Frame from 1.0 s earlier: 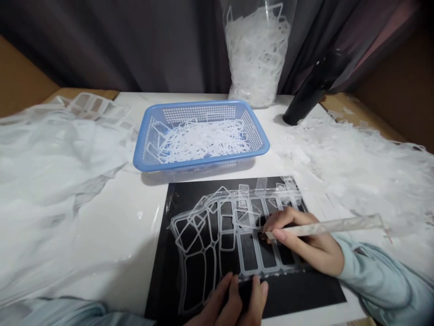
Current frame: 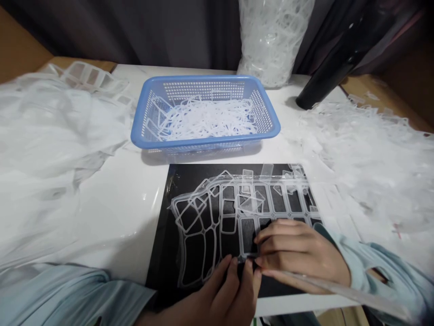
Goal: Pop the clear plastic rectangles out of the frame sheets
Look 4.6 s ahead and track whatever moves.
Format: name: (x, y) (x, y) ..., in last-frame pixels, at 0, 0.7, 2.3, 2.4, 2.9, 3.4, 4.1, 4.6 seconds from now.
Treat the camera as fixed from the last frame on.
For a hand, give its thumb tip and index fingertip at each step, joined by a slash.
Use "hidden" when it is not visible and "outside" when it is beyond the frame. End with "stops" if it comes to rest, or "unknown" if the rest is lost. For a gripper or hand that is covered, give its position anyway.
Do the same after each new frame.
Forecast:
long thin white craft knife: (325, 285) (328, 277) (384, 210) (366, 216) (328, 213) (329, 244) (294, 251) (315, 235)
translucent plastic frame sheet: (241, 219) (240, 220) (247, 223) (248, 223) (248, 217) (246, 215) (240, 204) (238, 206)
clear plastic rectangle: (248, 235) (248, 235) (342, 158) hidden hidden hidden hidden hidden
left hand: (239, 310)/(254, 278) (237, 309)/(251, 279) (239, 311)/(254, 278) (242, 311)/(256, 276) (261, 295)/(264, 229) (255, 264)/(258, 222) (249, 253)/(254, 220) (242, 250)/(256, 222)
right hand: (267, 273)/(259, 271) (269, 266)/(260, 267) (314, 190)/(317, 177) (302, 197)/(298, 190) (280, 215)/(278, 220) (273, 227)/(267, 226) (264, 222)/(258, 222) (272, 227)/(263, 229)

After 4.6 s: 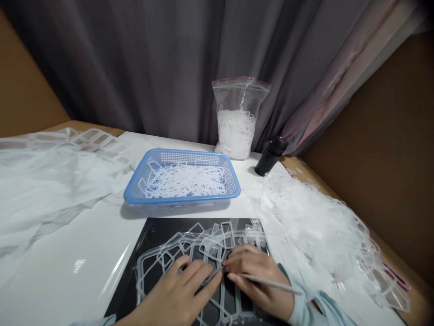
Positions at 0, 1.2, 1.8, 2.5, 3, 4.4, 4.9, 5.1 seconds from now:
long thin white craft knife: (263, 282) (263, 285) (264, 270) (257, 318) (262, 306) (257, 319) (255, 323) (264, 294)
left hand: (208, 321)/(223, 279) (221, 321)/(223, 278) outside/(223, 280) outside/(219, 287) outside/(220, 284) (213, 322)/(218, 290) (213, 321)/(217, 293) (212, 323)/(215, 296)
right hand: (233, 278)/(226, 282) (230, 278)/(224, 281) (232, 274)/(227, 277) (231, 284)/(220, 275) (230, 279)/(219, 275) (229, 284)/(220, 280) (228, 282)/(217, 278) (228, 278)/(223, 281)

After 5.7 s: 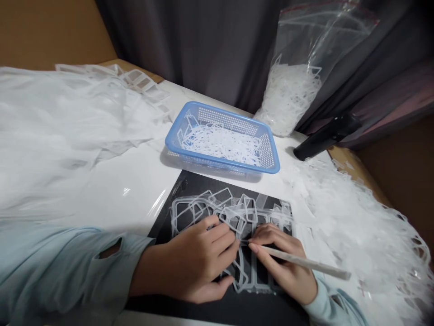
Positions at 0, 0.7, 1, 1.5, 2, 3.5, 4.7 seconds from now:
long thin white craft knife: (297, 261) (299, 257) (296, 265) (288, 290) (298, 285) (294, 277) (300, 277)
left hand: (234, 274)/(239, 248) (234, 273)/(238, 250) (233, 273)/(241, 253) (230, 271)/(234, 261) (226, 271)/(236, 263) (230, 275)/(237, 257) (225, 272)/(240, 265)
right hand: (253, 246)/(253, 251) (258, 250)/(255, 250) (254, 252)/(250, 251) (254, 249)/(245, 246) (261, 241)/(252, 233) (248, 242)/(255, 260) (264, 238)/(260, 239)

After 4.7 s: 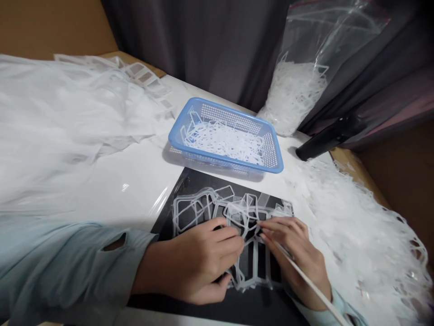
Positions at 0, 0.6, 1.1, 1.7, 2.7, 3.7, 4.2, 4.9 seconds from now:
long thin white craft knife: (304, 277) (382, 260) (299, 272) (295, 264) (256, 287) (255, 270) (254, 277) (328, 252)
translucent plastic frame sheet: (236, 228) (241, 235) (238, 235) (233, 239) (230, 236) (229, 236) (229, 237) (235, 237)
clear plastic rectangle: (270, 217) (339, 197) hidden hidden hidden hidden hidden hidden
clear plastic rectangle: hidden (218, 216) (218, 216) (218, 216) (218, 216) (218, 216) (219, 212) (269, 216)
left hand: (228, 270)/(242, 264) (230, 276)/(244, 262) (233, 306)/(236, 269) (222, 299)/(230, 266) (219, 288)/(220, 256) (215, 294)/(219, 253) (216, 280)/(221, 252) (219, 276)/(226, 243)
right hand: (267, 237)/(263, 239) (323, 211)/(324, 208) (252, 250)/(251, 250) (253, 243)/(252, 241) (221, 251)/(213, 246) (217, 243)/(215, 244) (226, 237)/(218, 239) (279, 210)/(280, 208)

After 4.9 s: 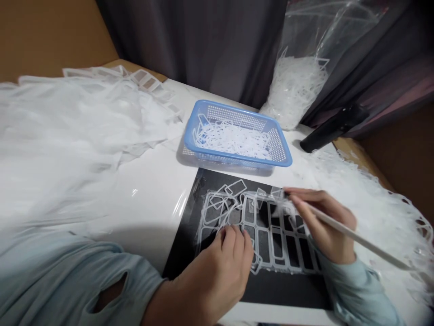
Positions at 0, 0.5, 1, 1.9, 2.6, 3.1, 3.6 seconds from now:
long thin white craft knife: (346, 232) (295, 237) (286, 274) (293, 253) (294, 255) (309, 240) (295, 241)
left hand: (244, 264)/(247, 234) (249, 263)/(245, 234) (247, 264)/(244, 238) (253, 261)/(248, 228) (250, 253)/(246, 231) (250, 266)/(247, 235) (246, 270)/(244, 237)
right hand: (295, 200)/(296, 197) (255, 225)/(254, 226) (255, 236)/(243, 230) (255, 225)/(252, 225) (262, 221)/(256, 218) (262, 217)/(264, 223) (254, 219)/(257, 227)

